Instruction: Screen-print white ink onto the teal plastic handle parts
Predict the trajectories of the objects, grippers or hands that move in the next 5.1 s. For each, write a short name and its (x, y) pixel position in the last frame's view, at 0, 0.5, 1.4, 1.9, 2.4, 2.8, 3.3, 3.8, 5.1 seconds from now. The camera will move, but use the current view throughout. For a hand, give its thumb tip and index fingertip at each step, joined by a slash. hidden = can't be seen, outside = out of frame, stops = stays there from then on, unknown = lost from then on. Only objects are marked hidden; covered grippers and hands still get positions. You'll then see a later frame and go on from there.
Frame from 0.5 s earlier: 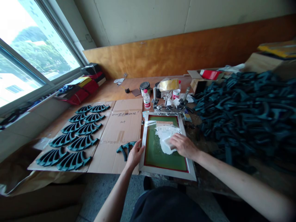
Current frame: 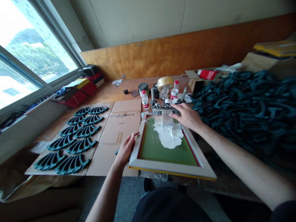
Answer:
screen printing frame with green mesh: (168, 142) (175, 101) (175, 101) (169, 134) (164, 144) (164, 144) (165, 145) (174, 100) (180, 101)
small squeegee: (167, 118) hidden hidden (166, 111) (161, 130) (169, 147) (166, 124) hidden hidden
teal plastic handle: hidden (168, 142) (137, 150) (117, 156) stops
teal plastic handle: hidden hidden (182, 138) hidden hidden hidden hidden (170, 143) hidden
left hand: (135, 135)/(138, 134) (150, 126)/(154, 129) (127, 129)/(131, 132) (128, 125)/(139, 127) (142, 151)/(140, 144) (142, 150)/(141, 144) (141, 148)/(138, 142) (127, 104)/(135, 103) unknown
right hand: (173, 114)/(174, 105) (172, 143)/(175, 144) (185, 139)/(185, 137) (182, 141)/(180, 139) (168, 134)/(166, 133) (175, 146)/(170, 149) (167, 128)/(164, 119) (178, 141)/(181, 142) (194, 136)/(188, 136)

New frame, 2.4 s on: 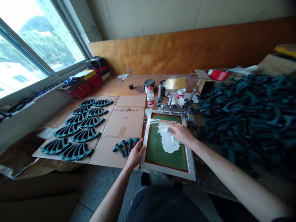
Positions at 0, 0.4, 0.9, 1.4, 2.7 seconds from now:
screen printing frame with green mesh: (167, 142) (167, 142) (168, 143) (185, 97) (191, 100)
small squeegee: (166, 128) (174, 145) (173, 122) hidden hidden
left hand: (144, 146)/(143, 140) (144, 146)/(143, 140) (144, 143)/(141, 138) (136, 98)/(143, 98) unknown
right hand: (172, 133)/(170, 132) (178, 145)/(173, 147) (172, 126)/(169, 117) (181, 140)/(185, 142) (198, 137)/(192, 136)

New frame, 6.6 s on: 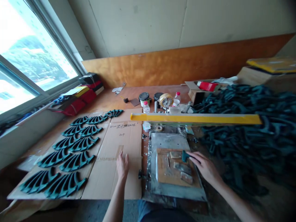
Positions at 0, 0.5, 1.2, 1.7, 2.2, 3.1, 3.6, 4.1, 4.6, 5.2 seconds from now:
screen printing frame with green mesh: (190, 120) (190, 120) (172, 163) (171, 163) (171, 163) (192, 124) (192, 124) (192, 124) (182, 168) (171, 164)
small squeegee: (175, 111) (175, 124) (174, 142) (174, 158) (180, 173) hidden hidden hidden (173, 133) (179, 170)
teal plastic handle: (189, 157) (168, 157) hidden hidden hidden (169, 157) (151, 161) (130, 165) stops
left hand: (126, 155)/(123, 151) (135, 126)/(138, 125) (147, 165)/(143, 156) (146, 165)/(145, 158) (147, 165)/(144, 159) (139, 128)/(141, 124) unknown
right hand: (192, 158)/(187, 154) (174, 165)/(168, 156) (175, 144)/(173, 137) (178, 159)/(176, 161) (181, 171)/(177, 172) (183, 161)/(183, 160) (196, 162)/(194, 162) (194, 161)/(188, 159) unknown

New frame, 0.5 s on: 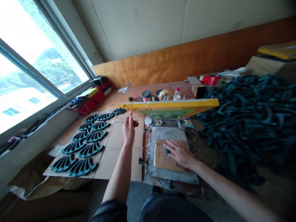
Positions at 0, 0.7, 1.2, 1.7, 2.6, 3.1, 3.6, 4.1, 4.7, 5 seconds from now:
screen printing frame with green mesh: (169, 110) (167, 151) (167, 150) (166, 150) (166, 108) (166, 108) (166, 108) (165, 146) (165, 150) (165, 150)
small squeegee: (169, 116) (168, 132) (167, 145) (171, 156) hidden hidden hidden (165, 123) (169, 153) (167, 153)
teal plastic handle: (169, 150) hidden hidden hidden (170, 150) (153, 152) (133, 154) stops
left hand: (131, 117)/(135, 117) (146, 152)/(143, 146) (145, 152)/(145, 148) (145, 152)/(145, 149) (134, 117)/(137, 116) unknown
right hand: (169, 153)/(165, 145) (171, 135)/(168, 128) (172, 147)/(171, 149) (174, 157)/(172, 158) (179, 150)/(179, 149) (190, 150)/(188, 151) (188, 150)/(184, 148) unknown

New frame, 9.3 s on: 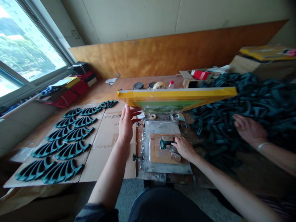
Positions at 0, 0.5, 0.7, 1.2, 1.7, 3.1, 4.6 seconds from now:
screen printing frame with green mesh: (172, 101) (175, 101) (175, 101) (175, 101) (164, 145) (169, 129) (171, 101)
teal plastic handle: (166, 144) (120, 151) (106, 159) (111, 156) stops
left hand: (126, 107)/(132, 105) (125, 150)/(130, 155) (111, 156)/(114, 161) (121, 118)/(128, 121) (136, 146)/(137, 142) (124, 123)/(133, 123) (128, 119)/(130, 123)
right hand: (173, 143)/(176, 144) (189, 144)/(182, 141) (200, 146)/(196, 143) (171, 145)/(164, 144) (181, 123)/(180, 118) (182, 118)/(183, 118) (175, 141)/(173, 140)

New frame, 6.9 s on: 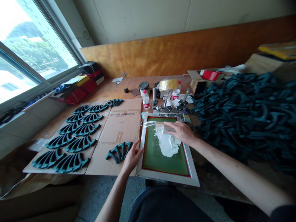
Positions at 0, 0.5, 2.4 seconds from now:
screen printing frame with green mesh: (166, 147) (177, 100) (173, 103)
left hand: (142, 147)/(139, 140) (129, 103)/(139, 105) (127, 147)/(121, 144)
right hand: (170, 133)/(166, 125) (177, 143)/(181, 144) unknown

